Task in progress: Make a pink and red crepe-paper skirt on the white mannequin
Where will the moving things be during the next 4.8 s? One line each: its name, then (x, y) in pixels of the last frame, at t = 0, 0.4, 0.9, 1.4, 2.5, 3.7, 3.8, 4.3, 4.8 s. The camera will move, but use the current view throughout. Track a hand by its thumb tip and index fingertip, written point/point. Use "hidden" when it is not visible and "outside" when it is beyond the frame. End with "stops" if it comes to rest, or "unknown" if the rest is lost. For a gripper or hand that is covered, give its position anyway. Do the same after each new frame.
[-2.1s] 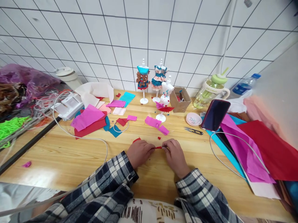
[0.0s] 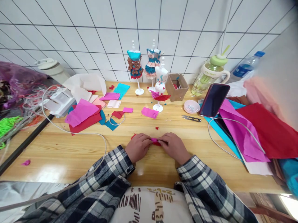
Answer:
pleated red crepe-paper piece: (157, 144) (158, 144) (159, 145) hidden (145, 123) (153, 129) (150, 126) (152, 128) (154, 130)
small folded pink crepe-paper piece: (155, 141) (157, 141) (157, 142) (154, 141) (152, 132) stops
black-handled thread snips: (192, 118) (192, 118) (192, 118) (192, 118) (179, 123) (150, 139) stops
left hand: (151, 144)/(154, 143) (151, 143)/(154, 143) (152, 143)/(154, 143) (149, 142)/(150, 141) (144, 128)/(142, 131) (149, 134)/(148, 136) (147, 133)/(145, 134) (149, 134)/(149, 136) (151, 135)/(150, 137)
right hand: (159, 141)/(156, 141) (156, 147)/(155, 138) (157, 144)/(158, 143) (158, 144)/(160, 145) (179, 126)/(176, 121) (152, 138)/(150, 143) stops

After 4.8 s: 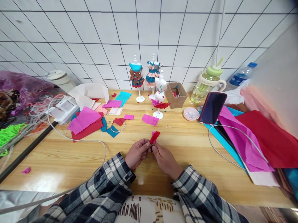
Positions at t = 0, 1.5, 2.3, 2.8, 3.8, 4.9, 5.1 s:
pleated red crepe-paper piece: (154, 138) (146, 150) (148, 153) (151, 154) (154, 157) stops
small folded pink crepe-paper piece: (154, 134) (154, 134) (154, 134) (154, 134) (153, 137) (155, 153) (154, 154)
black-handled thread snips: (151, 148) (174, 139) (183, 144) stops
left hand: (152, 143)/(151, 145) (153, 150)/(154, 150) (154, 153)/(151, 150) (153, 154)/(156, 150) (149, 159)/(151, 158) (150, 157)/(152, 157) (151, 158)/(153, 156)
right hand: (153, 147)/(150, 150) (171, 140)/(170, 137) (157, 154)/(156, 154) (160, 155)/(158, 155) (153, 140)/(155, 139) (159, 153)/(157, 151) (157, 158)/(157, 155)

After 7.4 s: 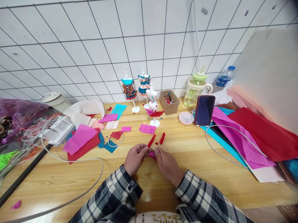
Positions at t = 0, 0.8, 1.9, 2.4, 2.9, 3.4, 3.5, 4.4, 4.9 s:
pleated red crepe-paper piece: (151, 141) (154, 145) (155, 134) (155, 134) (155, 134) (155, 134) (155, 134) (153, 131) (143, 142)
narrow red crepe-paper piece: (162, 138) (162, 138) (162, 138) (162, 138) (162, 138) (159, 143) (150, 157) (112, 133) (114, 132)
small folded pink crepe-paper piece: (152, 155) hidden (155, 157) (150, 152) (146, 146) (137, 151) (138, 154) (114, 137) (118, 136)
black-handled thread snips: (153, 150) (152, 154) (158, 146) (172, 119) (178, 114) (158, 143) (153, 152) (155, 138) (150, 146)
left hand: (150, 148)/(149, 149) (153, 152)/(153, 152) (153, 157)/(156, 153) (145, 152)/(147, 152) (143, 149)/(146, 146) (140, 155)/(138, 151) (145, 156)/(140, 154) (113, 140)/(105, 131) (130, 151)/(128, 137)
right hand: (156, 151)/(156, 157) (154, 152)/(153, 157) (161, 148)/(157, 145) (166, 120)/(165, 118) (175, 114)/(172, 109) (159, 143)/(155, 141) (154, 151)/(149, 149) (160, 137)/(154, 133) (146, 145)/(144, 146)

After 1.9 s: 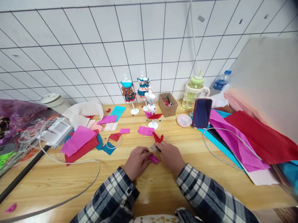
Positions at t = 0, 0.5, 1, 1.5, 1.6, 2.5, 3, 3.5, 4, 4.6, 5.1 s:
pleated red crepe-paper piece: (156, 138) (156, 138) (156, 138) (156, 138) (156, 138) (152, 133) (141, 145) (113, 139) (117, 140) (117, 142) (117, 142)
narrow red crepe-paper piece: (161, 139) (161, 139) (161, 139) (157, 145) (148, 160) (111, 135) stops
small folded pink crepe-paper piece: (154, 159) (149, 154) (144, 148) (135, 153) (136, 156) (112, 140) (117, 139) stops
wide pink crepe-paper strip: (146, 131) (146, 131) (146, 131) (146, 131) (146, 131) (146, 131) (146, 131) (151, 133) (150, 141) stops
black-handled thread snips: (156, 149) (170, 122) (176, 117) (156, 146) (151, 154) (153, 141) (148, 148) (150, 145) (178, 135) (184, 138) (184, 138)
left hand: (151, 160)/(154, 155) (144, 155)/(145, 155) (141, 152)/(144, 148) (138, 158)/(136, 153) (143, 159)/(138, 156) (111, 142)/(104, 134) (129, 153)/(127, 139) (113, 141)/(113, 140) (112, 145)/(114, 137) (150, 151)/(153, 150) (147, 151)/(149, 149)
right hand: (159, 151)/(156, 147) (165, 123)/(163, 121) (173, 116)/(170, 112) (157, 146)/(153, 143) (152, 154)/(147, 151) (159, 140)/(152, 135) (145, 147)/(142, 149) (156, 146)/(150, 143) (180, 136)/(178, 130) (153, 148)/(153, 148) (152, 150)/(152, 151)

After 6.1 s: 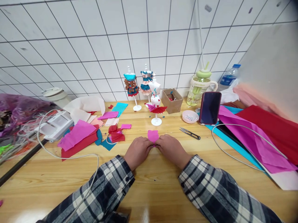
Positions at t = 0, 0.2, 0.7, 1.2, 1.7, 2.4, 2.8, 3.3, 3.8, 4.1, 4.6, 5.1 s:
wide pink crepe-paper strip: (153, 136) (153, 136) (152, 138) (154, 139) (154, 140) (154, 144) (154, 144) (154, 146) (157, 146) (155, 139) (154, 146) (153, 153)
left hand: (153, 146)/(155, 146) (154, 148)/(155, 148) (153, 146)/(154, 148) (154, 147)/(154, 148) (153, 146)/(155, 148) (153, 146)/(152, 147) (154, 147)/(152, 148) (152, 145)/(151, 146) (152, 146)/(152, 147) (152, 141)/(151, 134) (152, 140)/(153, 140) (154, 147)/(155, 150)
right hand: (157, 145)/(157, 146) (157, 145)/(157, 147) (156, 145)/(157, 147) (156, 146)/(156, 147) (156, 145)/(157, 147) (156, 145)/(157, 147) (156, 145)/(158, 147) (157, 146)/(159, 147) (155, 148)/(155, 147) (156, 140)/(155, 141) (152, 142)/(151, 146) (153, 145)/(153, 145)

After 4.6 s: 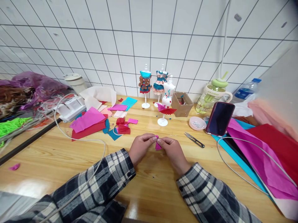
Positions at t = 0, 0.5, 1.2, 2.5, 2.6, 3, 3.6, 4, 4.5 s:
wide pink crepe-paper strip: (158, 144) (155, 151) (159, 146) (152, 148) (152, 151) (153, 149) (153, 148) (155, 148) (153, 145)
left hand: (158, 138)/(158, 138) (158, 144)/(158, 148) (158, 144)/(157, 148) (155, 146)/(155, 147) (156, 148)/(156, 149) (156, 147)/(157, 147) (158, 145)/(156, 147) (160, 144)/(158, 146) (158, 140)/(155, 143)
right hand: (157, 140)/(155, 143) (158, 143)/(157, 143) (163, 138)/(163, 139) (158, 146)/(155, 144) (158, 147)/(156, 147) (159, 145)/(157, 146) (171, 137)/(170, 132) (174, 135)/(173, 134) (163, 138)/(162, 139)

